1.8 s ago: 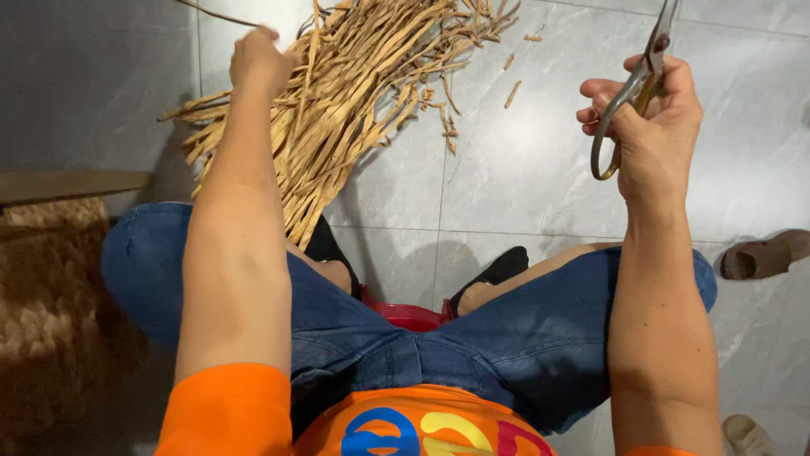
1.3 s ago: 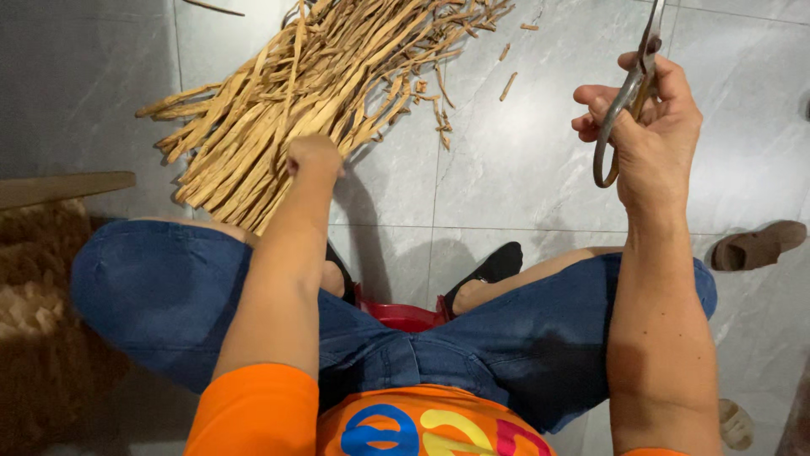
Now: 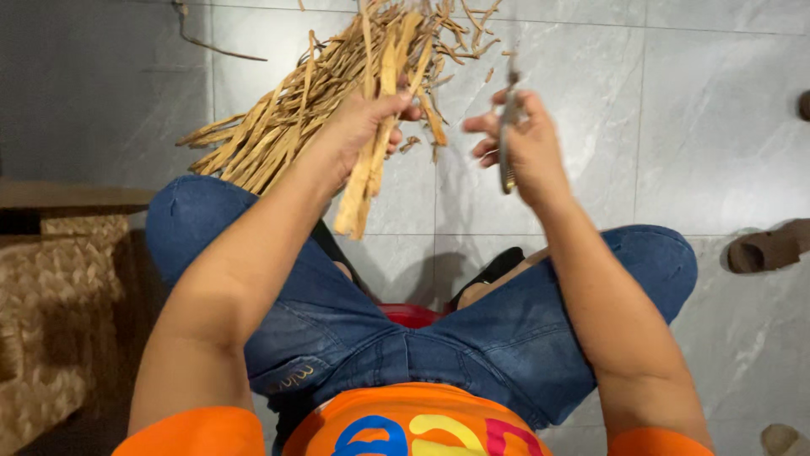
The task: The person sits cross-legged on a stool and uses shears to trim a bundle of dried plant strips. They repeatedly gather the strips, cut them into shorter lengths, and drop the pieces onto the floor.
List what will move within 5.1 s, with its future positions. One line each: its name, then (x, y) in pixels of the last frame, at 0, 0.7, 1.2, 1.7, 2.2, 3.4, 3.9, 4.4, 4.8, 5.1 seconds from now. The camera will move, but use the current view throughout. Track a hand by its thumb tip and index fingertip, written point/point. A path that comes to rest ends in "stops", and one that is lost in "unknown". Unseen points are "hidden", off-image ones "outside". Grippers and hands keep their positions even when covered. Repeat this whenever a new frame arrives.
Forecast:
metal shears: (511, 108) (457, 158) (450, 143) (440, 166) (451, 144) (479, 143) (417, 210) (527, 144) (513, 153) (549, 124)
small bunch of dried plant strips: (380, 114) (317, 103) (350, 136) (372, 102) (380, 97) (459, 126) (361, 95) (384, 101) (373, 110) (376, 118)
left hand: (405, 97)/(406, 90) (333, 101)/(331, 79) (355, 137)/(359, 123) (370, 84)/(360, 62) (382, 92)/(370, 65) (421, 120)/(431, 115) (340, 21)/(371, 21) (396, 68)/(418, 79) (386, 83)/(401, 94) (394, 101)/(405, 112)
right hand: (485, 116)/(496, 100) (446, 170)/(455, 164) (434, 152)/(437, 147) (425, 161)/(407, 163) (432, 146)/(428, 145) (442, 159)/(458, 127) (405, 233)/(408, 198) (493, 180)/(516, 128) (483, 188)/(517, 130) (510, 159)/(543, 110)

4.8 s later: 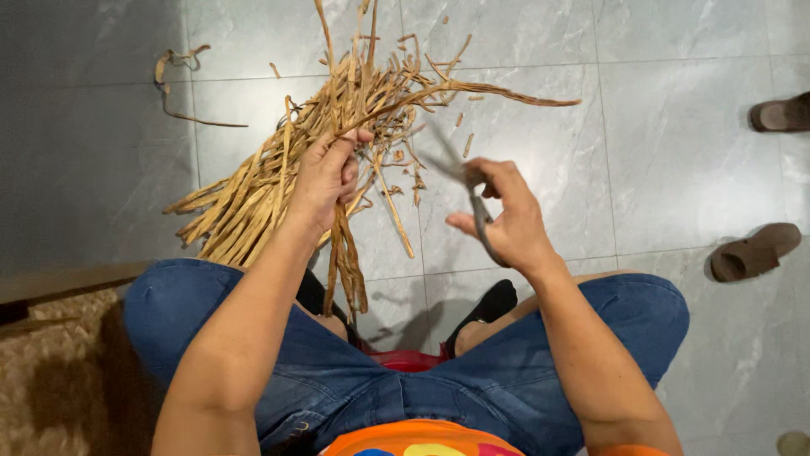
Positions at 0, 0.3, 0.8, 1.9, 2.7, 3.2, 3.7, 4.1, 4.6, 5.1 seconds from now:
metal shears: (471, 184) (499, 155) (519, 149) (477, 170) (514, 141) (522, 136) (479, 162) (467, 160) (373, 221) (439, 196)
small bunch of dried plant strips: (342, 158) (345, 165) (351, 171) (355, 173) (361, 185) (356, 186) (372, 194) (322, 177) (310, 181) (417, 152)
left hand: (350, 133)/(366, 141) (360, 148)/(373, 156) (366, 160)/(382, 164) (373, 165)/(387, 169) (386, 189)/(398, 195) (381, 186)/(392, 192) (388, 201)/(392, 194) (345, 182)/(352, 170) (304, 133)/(328, 159) (367, 125)/(356, 106)
right hand: (448, 218)/(472, 163) (468, 190)/(493, 143) (492, 168)/(501, 143) (457, 200)/(463, 171) (496, 160)/(496, 137) (496, 152)/(501, 144) (458, 195)/(472, 165) (441, 186)/(452, 164) (353, 261)/(365, 218) (428, 194)/(440, 181)

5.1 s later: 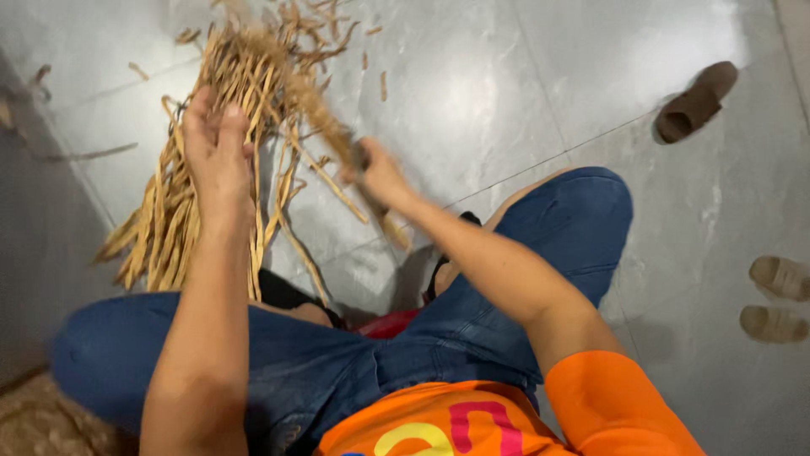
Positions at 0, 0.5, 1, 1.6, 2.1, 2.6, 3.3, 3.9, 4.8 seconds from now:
metal shears: (359, 158) (456, 123) (475, 42) (464, 20) (458, 17) (448, 18) (420, 21) (353, 112) (330, 112)
small bunch of dried plant strips: (323, 120) (443, 129) (383, 111) stops
small bunch of dried plant strips: hidden hidden hidden hidden (277, 203) (285, 210) (217, 167) (211, 120) (295, 135)
left hand: (232, 109)/(214, 92) (161, 146)/(157, 138) (315, 204)/(311, 183) (344, 209)/(330, 208) (280, 234)/(243, 241) (285, 235)/(272, 240) (203, 144)/(220, 129) (207, 103)/(196, 82) (345, 168)/(357, 170)
right hand: (347, 160)/(355, 142) (444, 123)/(466, 120) (440, 44)/(457, 30) (438, 27)/(446, 28) (429, 21)/(435, 21) (422, 23)/(428, 21) (391, 27)/(401, 21) (343, 114)/(337, 124) (313, 145)/(313, 109)

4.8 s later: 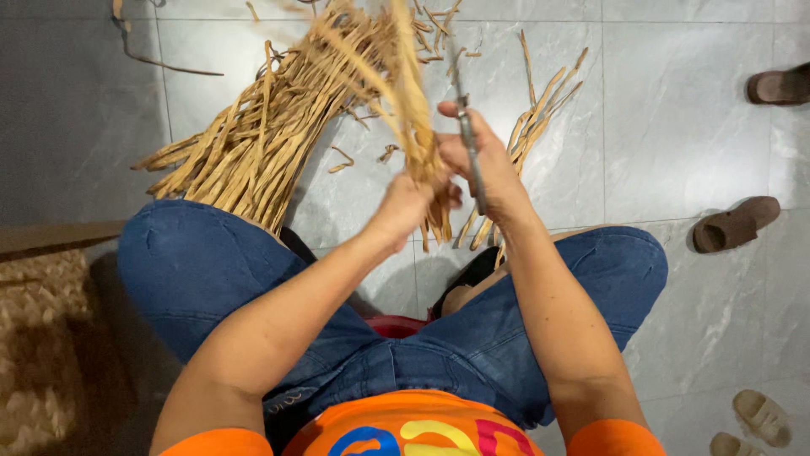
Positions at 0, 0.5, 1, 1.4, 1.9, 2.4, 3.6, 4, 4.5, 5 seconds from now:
metal shears: (464, 120) (438, 138) (405, 185) (468, 142) (455, 150) (463, 145) (479, 128) (493, 129) (479, 132) (478, 124)
small bunch of dried plant strips: (415, 127) (422, 131) (346, 85) (315, 98) (348, 112) (342, 115) (350, 126) (359, 122) (351, 114) (362, 129)
left hand: (443, 173)/(452, 179) (420, 137)/(394, 89) (344, 18)/(375, 32) (340, 57)/(353, 77) (379, 108)/(375, 117) (371, 109)/(360, 115) (364, 137)/(351, 126) (378, 127)/(367, 123) (361, 116)/(378, 131) (373, 133)/(380, 150)
right hand: (439, 146)/(445, 110) (422, 171)/(427, 133) (391, 216)/(392, 187) (442, 178)/(456, 126) (433, 183)/(435, 140) (433, 178)/(450, 134) (449, 159)/(468, 129) (462, 152)/(473, 129) (451, 160)/(464, 132) (452, 153)/(466, 130)

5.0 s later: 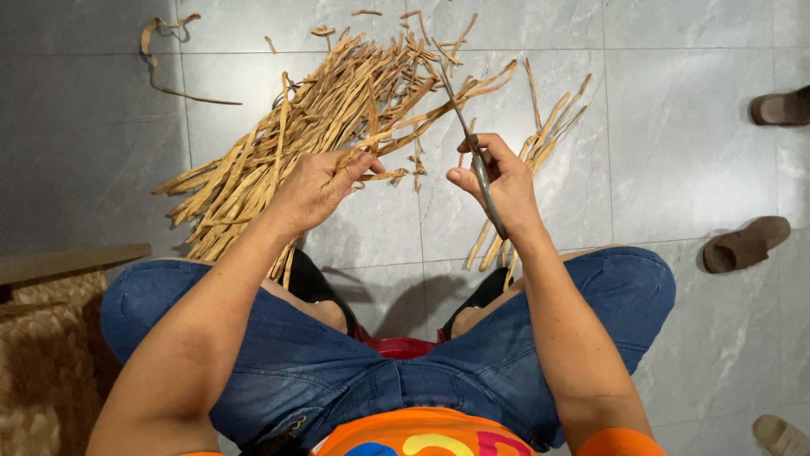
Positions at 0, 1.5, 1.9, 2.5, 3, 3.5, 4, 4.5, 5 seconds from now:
metal shears: (472, 146) (426, 161) (383, 187) (548, 190) (583, 107) (594, 106) (581, 98) (526, 121) (470, 149)
large bundle of dried plant strips: (278, 152) (278, 152) (278, 152) (278, 152) (278, 152) (237, 114) (248, 132) (221, 181) (221, 181)
small bunch of dried plant strips: (361, 152) (321, 140) (352, 161) (537, 177) (518, 181) stops
small bunch of dried plant strips: hidden hidden hidden hidden hidden hidden (277, 170) (298, 151) (313, 136)
left hand: (369, 156)/(378, 171) (348, 89)/(349, 98) (331, 80)/(347, 79) (300, 182)/(282, 165) (302, 209)/(295, 186) (288, 179)/(262, 161) (278, 171)/(268, 168) (309, 132)/(319, 139) (322, 122)/(326, 93)
right hand: (447, 173)/(461, 151) (399, 198)/(412, 156) (367, 217)/(378, 190) (534, 195)/(552, 198) (553, 117)/(569, 110) (563, 116)/(577, 113) (549, 110)/(561, 107) (498, 141)/(508, 130) (452, 164)/(453, 156)

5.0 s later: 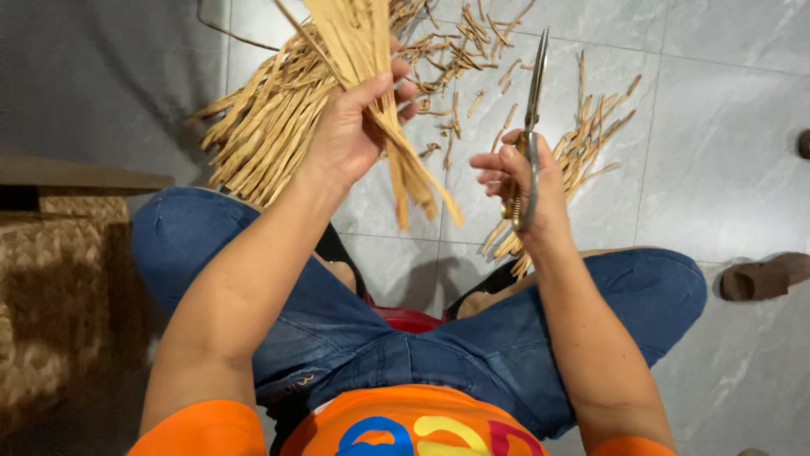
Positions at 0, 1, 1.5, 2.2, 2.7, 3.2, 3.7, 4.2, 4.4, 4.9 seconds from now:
metal shears: (528, 133) (502, 146) (542, 112) (471, 139) (501, 157) (483, 156) (490, 137) (443, 159) (447, 152) (617, 92)
small bunch of dried plant strips: (370, 89) (410, 101) (466, 117) (423, 105) (399, 104) (417, 110) (472, 129) (412, 100) (395, 86) (460, 136)
left hand: (384, 74)/(391, 45) (436, 107)/(447, 99) (472, 165)/(487, 180) (442, 112)/(450, 104) (432, 95)/(423, 76) (443, 126)/(444, 143) (463, 230)/(460, 189) (430, 89)/(443, 74) (407, 71)/(422, 66) (466, 147)/(482, 156)
right hand: (507, 145)/(506, 138) (489, 146)/(477, 148) (510, 118)/(516, 104) (448, 160)/(461, 140) (491, 148)/(477, 143) (472, 149)/(458, 155) (457, 161)/(472, 139) (419, 187)/(429, 159) (438, 184)/(453, 155) (537, 110)/(586, 85)

